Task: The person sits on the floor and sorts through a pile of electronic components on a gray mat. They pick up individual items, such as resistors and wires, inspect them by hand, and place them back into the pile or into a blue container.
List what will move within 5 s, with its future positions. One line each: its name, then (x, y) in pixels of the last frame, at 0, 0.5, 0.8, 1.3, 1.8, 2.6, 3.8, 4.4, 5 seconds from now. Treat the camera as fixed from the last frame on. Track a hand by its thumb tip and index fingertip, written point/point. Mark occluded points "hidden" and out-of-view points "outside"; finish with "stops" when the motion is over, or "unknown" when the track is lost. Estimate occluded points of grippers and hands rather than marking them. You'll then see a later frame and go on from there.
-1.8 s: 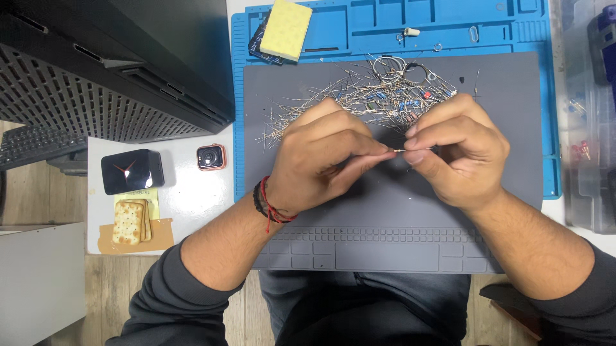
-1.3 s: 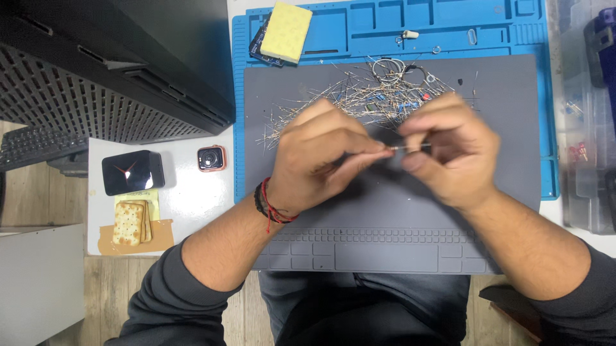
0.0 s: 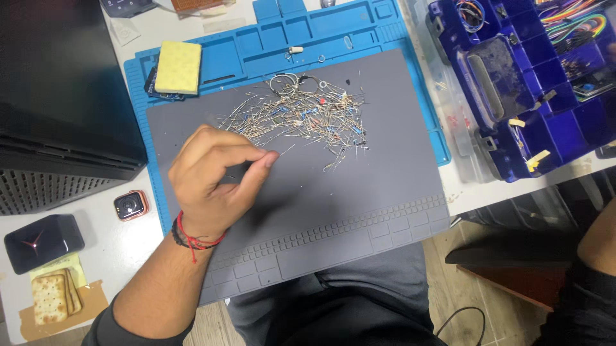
small beige resistor with wire leads: hidden hidden hidden hidden hidden (262, 130) (274, 142) stops
left hand: (273, 150)/(260, 157) (226, 128)/(231, 126) (148, 102)/(127, 75) (189, 122)/(192, 123) (220, 142)/(213, 148) (257, 140)/(256, 133) (267, 144)/(264, 144) (277, 150)/(261, 130) (265, 144)/(266, 145)

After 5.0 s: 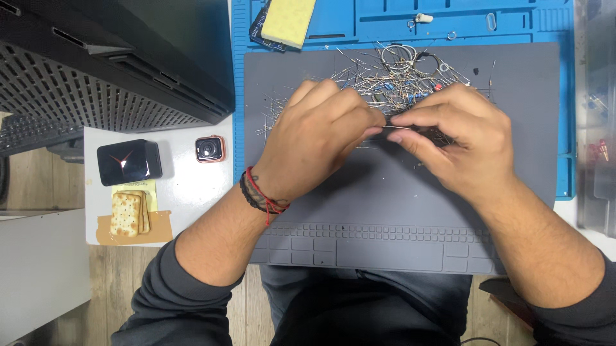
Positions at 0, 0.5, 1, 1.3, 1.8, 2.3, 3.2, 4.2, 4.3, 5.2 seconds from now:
small beige resistor with wire leads: (387, 127) (386, 132) (389, 136) (393, 141) (393, 135) (392, 141) (395, 141) (397, 128) (396, 130) (393, 141)
left hand: (377, 126)/(376, 126) (357, 116)/(379, 125) (383, 135)/(376, 134) (386, 137)/(384, 135) (389, 137)/(383, 130) (386, 137)/(384, 134) (386, 138)/(375, 136) (381, 127)/(373, 124) (391, 135)/(379, 115) (388, 137)/(379, 134)
right hand: (389, 131)/(396, 120) (391, 129)/(397, 127) (391, 134)/(401, 134) (397, 133)/(406, 138) (402, 130)/(415, 133) (396, 139)/(400, 132) (401, 140)/(403, 136) (408, 127)/(416, 123) (408, 128)/(413, 123) (393, 141)/(401, 135)

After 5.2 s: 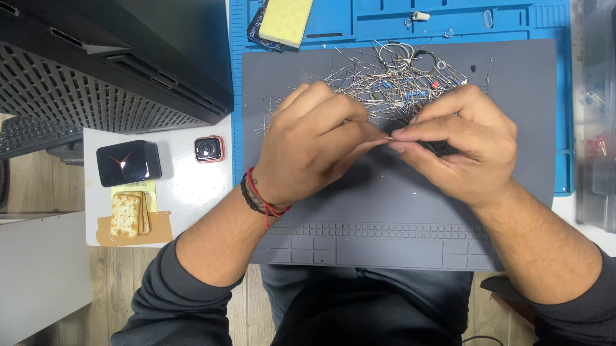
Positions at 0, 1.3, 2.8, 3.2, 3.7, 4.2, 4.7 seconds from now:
small beige resistor with wire leads: (391, 138) (394, 132) (401, 137) (403, 139) (401, 143) (399, 148) (400, 151)
left hand: (385, 134)/(376, 131) (381, 131)/(381, 129) (385, 134)/(373, 128) (382, 136)/(379, 135) (384, 135)/(375, 135) (387, 146)/(375, 142) (386, 146)/(380, 146)
right hand: (391, 139)/(399, 132) (393, 136)/(405, 122) (400, 135)/(414, 132) (398, 138)/(416, 130) (399, 144)/(415, 138) (401, 149)/(411, 144) (404, 150)/(410, 147)

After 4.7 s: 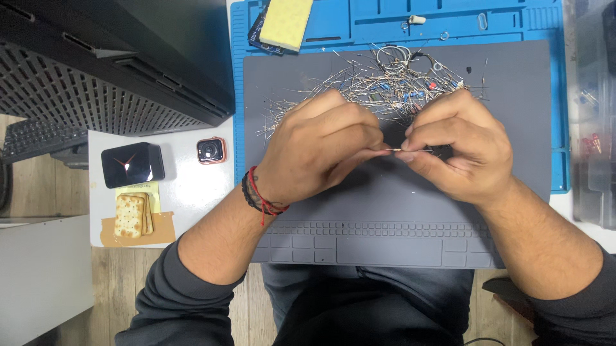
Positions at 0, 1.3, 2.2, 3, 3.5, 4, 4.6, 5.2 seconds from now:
small beige resistor with wire leads: (397, 150) (391, 130) (389, 136) (390, 140) (389, 139) (389, 140) (396, 133) (390, 129)
left hand: (382, 145)/(377, 145) (378, 131)/(383, 127) (380, 136)/(379, 131) (380, 139)/(376, 137) (380, 139)/(377, 135) (379, 138)/(376, 135) (389, 146)/(389, 134) (379, 126)/(387, 121)
right hand: (401, 149)/(407, 146) (398, 128)/(402, 122) (393, 134)/(403, 129) (395, 136)/(402, 134) (402, 135)/(407, 134) (402, 137)/(406, 136) (405, 128)/(410, 126) (391, 134)/(407, 117)

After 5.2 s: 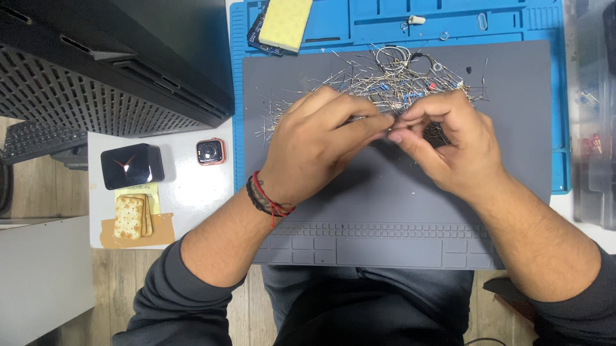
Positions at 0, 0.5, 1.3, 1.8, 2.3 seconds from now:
small beige resistor with wire leads: (391, 129) (392, 134) (393, 145) stops
left hand: (380, 126)/(387, 121) (379, 134)/(381, 132) (385, 143)/(387, 141) stops
right hand: (391, 134)/(408, 117) (397, 133)/(409, 126) (399, 144)/(402, 144) (405, 140)/(412, 135) (406, 144)/(412, 136)

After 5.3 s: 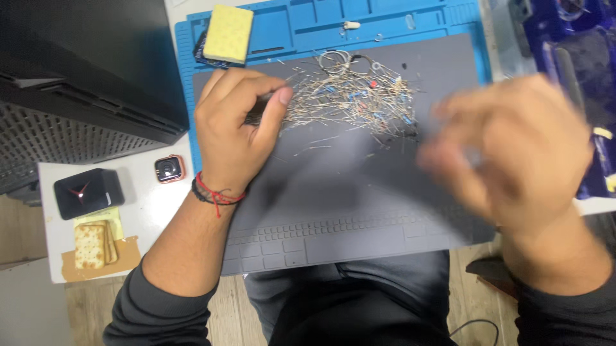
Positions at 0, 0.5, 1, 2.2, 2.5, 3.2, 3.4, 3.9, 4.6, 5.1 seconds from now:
left hand: (285, 86)/(285, 93) (248, 67)/(257, 81) (238, 88)/(238, 77) (277, 127)/(299, 114) (316, 136)/(299, 128) (303, 114)/(295, 117) (288, 109)/(287, 112) (282, 109)/(278, 107) (260, 88)/(255, 97) (282, 120)/(294, 91)

